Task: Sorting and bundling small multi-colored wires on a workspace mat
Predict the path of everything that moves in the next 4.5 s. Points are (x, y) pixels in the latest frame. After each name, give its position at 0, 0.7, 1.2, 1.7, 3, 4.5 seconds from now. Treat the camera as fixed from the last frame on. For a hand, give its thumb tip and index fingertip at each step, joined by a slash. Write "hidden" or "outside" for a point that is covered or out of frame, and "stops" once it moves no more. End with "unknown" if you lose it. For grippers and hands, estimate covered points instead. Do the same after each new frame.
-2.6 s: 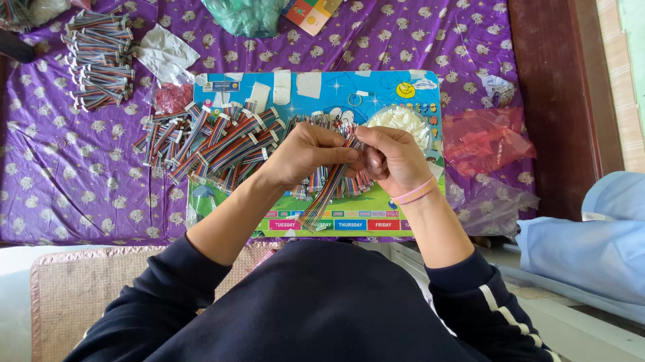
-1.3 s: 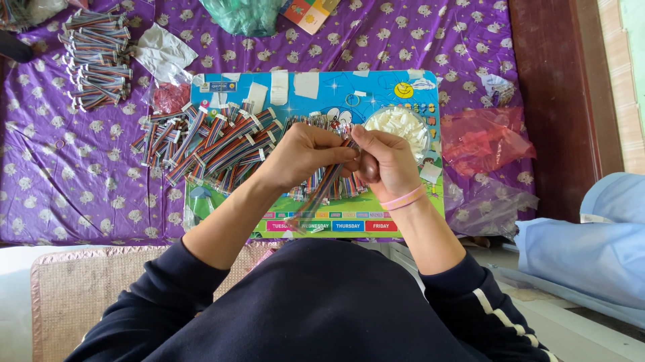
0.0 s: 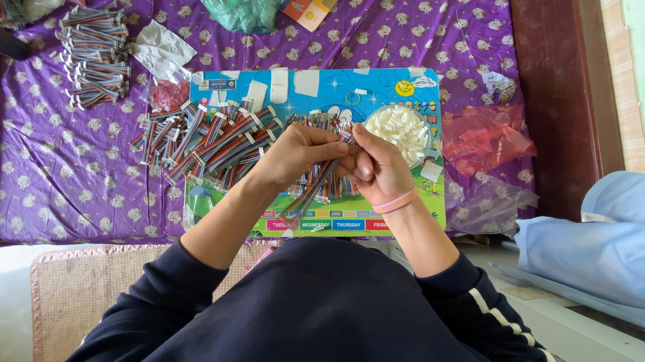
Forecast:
multicolored ribbon cable: (319, 178) (305, 179) (304, 182) (297, 172) (297, 168) (296, 166)
left hand: (348, 147)/(350, 153) (340, 159)/(345, 164) (341, 169)/(345, 172) (333, 171)/(336, 174) (336, 168)/(337, 169) (335, 156)/(340, 170)
right hand: (355, 120)/(368, 168) (360, 153)/(350, 138) (345, 156)/(339, 147) (354, 162)/(349, 154) (356, 158)/(349, 148) (344, 156)/(346, 153)

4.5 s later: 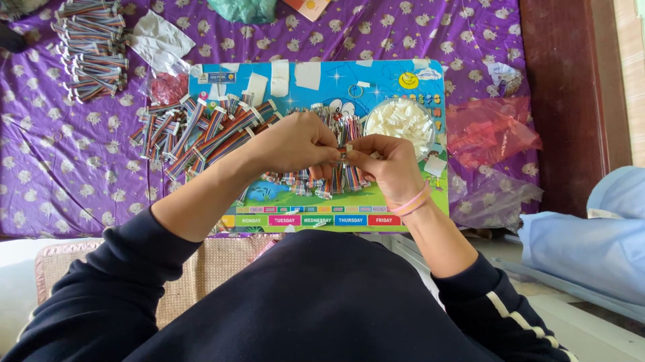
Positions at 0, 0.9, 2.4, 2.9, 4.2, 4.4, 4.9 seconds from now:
multicolored ribbon cable: (297, 163) (295, 155) (291, 154) (212, 115) stops
multicolored ribbon cable: hidden hidden hidden hidden (323, 131) (324, 134) (344, 140)
handful of white plastic connectors: hidden hidden hidden (402, 127) (365, 171) (358, 179) (366, 176)
left hand: (337, 154)/(342, 167) (336, 149)/(328, 165) (330, 157)/(325, 157) (295, 165)/(278, 164) (326, 152)/(324, 157) (333, 149)/(331, 160) (305, 143)/(309, 149)
right hand: (346, 154)/(348, 150) (344, 150)/(345, 147) (348, 151)/(346, 147) (374, 132)/(395, 122) (354, 143)/(348, 156) (341, 161)/(338, 169) (346, 155)/(351, 167)

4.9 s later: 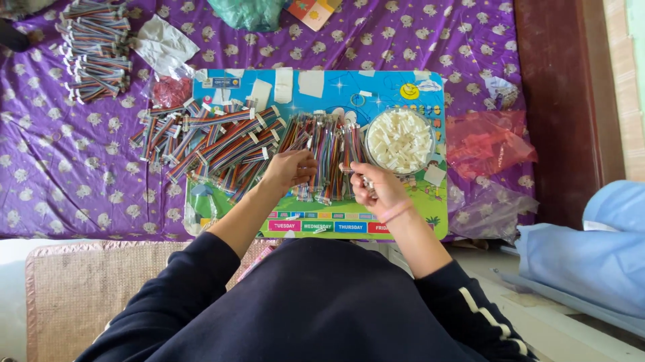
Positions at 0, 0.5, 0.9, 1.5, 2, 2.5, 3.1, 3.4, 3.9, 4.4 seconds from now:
multicolored ribbon cable: (348, 146) (323, 115) (326, 129) (334, 175) (331, 179) (330, 178) (331, 180) (330, 183) (327, 182) (318, 177)
handful of white plastic connectors: (368, 182) hidden hidden hidden (382, 157) (381, 153) (382, 159) (381, 165) stops
left hand: (307, 148)/(311, 154) (346, 153)/(342, 167) (322, 103)/(332, 108) (357, 126)/(359, 136) (358, 150)/(357, 157) (357, 151)/(356, 157) (358, 152)/(356, 159) (356, 153)/(349, 163) (357, 153)/(357, 157) (357, 148)/(360, 155)
right hand: (349, 161)/(354, 173) (342, 166)/(340, 171) (344, 175)/(349, 191) (371, 143)/(363, 158) (357, 126)/(357, 137) (361, 125)/(365, 142) (359, 126)/(361, 141) (357, 127)/(366, 155) (350, 125)/(351, 135) (359, 129)/(358, 139)

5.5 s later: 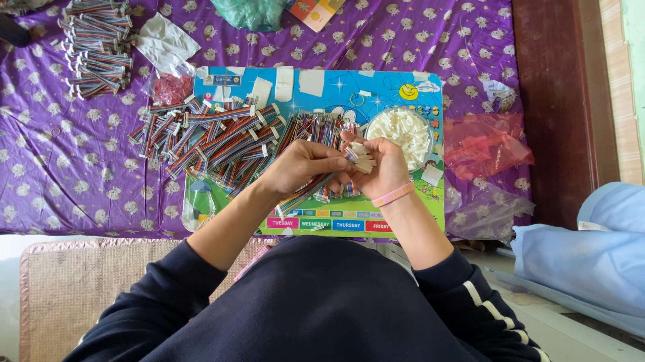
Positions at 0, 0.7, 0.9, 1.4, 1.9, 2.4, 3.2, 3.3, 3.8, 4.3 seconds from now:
multicolored ribbon cable: (313, 184) (301, 173) (297, 173) (295, 169) (293, 169) (291, 172) (292, 166) (293, 161) (295, 141) (293, 144)
handful of white plastic connectors: (363, 159) (366, 175) (370, 174) (382, 173) (380, 175) (375, 171) (367, 166) hidden hidden hidden
left hand: (347, 166)/(351, 168) (339, 159)/(342, 160) (338, 167)/(342, 167) (334, 167)/(339, 167) (335, 170)/(338, 170) (333, 166)/(335, 171) (329, 164)/(333, 175) (333, 163)/(331, 177) (334, 153)/(326, 155) (333, 152)/(325, 152)
right hand: (361, 142)/(347, 137) (345, 159)/(340, 152) (345, 162)/(339, 154) (356, 161)/(349, 153) (351, 163)/(345, 155) (346, 161)/(345, 156) (338, 163)/(339, 158) (338, 161)/(339, 157) (349, 151)/(349, 149) (345, 152)/(347, 151)

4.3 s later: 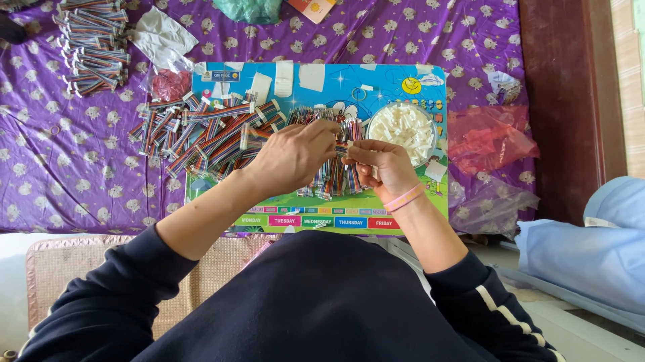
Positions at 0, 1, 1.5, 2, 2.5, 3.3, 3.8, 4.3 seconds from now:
multicolored ribbon cable: (296, 144) (295, 144) (197, 103) stops
multicolored ribbon cable: hidden hidden hidden (320, 129) (330, 106) (329, 169) (326, 179) (321, 178)
left hand: (337, 150)/(328, 150) (331, 147)/(339, 148) (296, 152)/(287, 147) (322, 153)/(316, 163) (346, 154)/(345, 164) (359, 125)/(358, 134) (359, 148)/(358, 155) (353, 148)/(353, 155)
right hand: (349, 149)/(351, 148) (351, 146)/(349, 150) (385, 125)/(376, 123) (321, 161)/(318, 168) (339, 164)/(342, 175) (372, 123)/(369, 151) (356, 122)/(364, 149) (350, 126)/(357, 150)

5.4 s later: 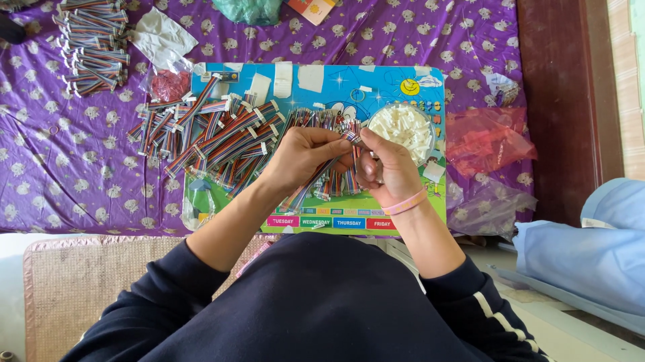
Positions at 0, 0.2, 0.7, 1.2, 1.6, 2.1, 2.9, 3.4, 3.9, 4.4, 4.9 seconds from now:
multicolored ribbon cable: (316, 176) (317, 177) (309, 184) (306, 187) (294, 182) (291, 181) (294, 179) (294, 174) (293, 173) (293, 175) (294, 187)
handful of white plastic connectors: (374, 157) (373, 160) (370, 166) (381, 184) (381, 185) (382, 188) (383, 188) (385, 184) (384, 182) hidden hidden
left hand: (351, 144)/(352, 150) (350, 149)/(351, 153) (347, 164)/(350, 169) (348, 181)/(349, 186) (334, 179)/(336, 185) (335, 183)/(337, 186) (336, 184)/(338, 187) (337, 178)/(338, 181) stops
right hand: (361, 130)/(351, 146) (359, 135)/(352, 152) (363, 145)/(347, 137) (353, 172)/(346, 161) (352, 171)/(344, 160) (352, 176)/(344, 161) (354, 178)/(345, 163) (356, 174)/(348, 159) (352, 170)/(346, 158) (348, 169)/(347, 161) (346, 172)/(346, 166)

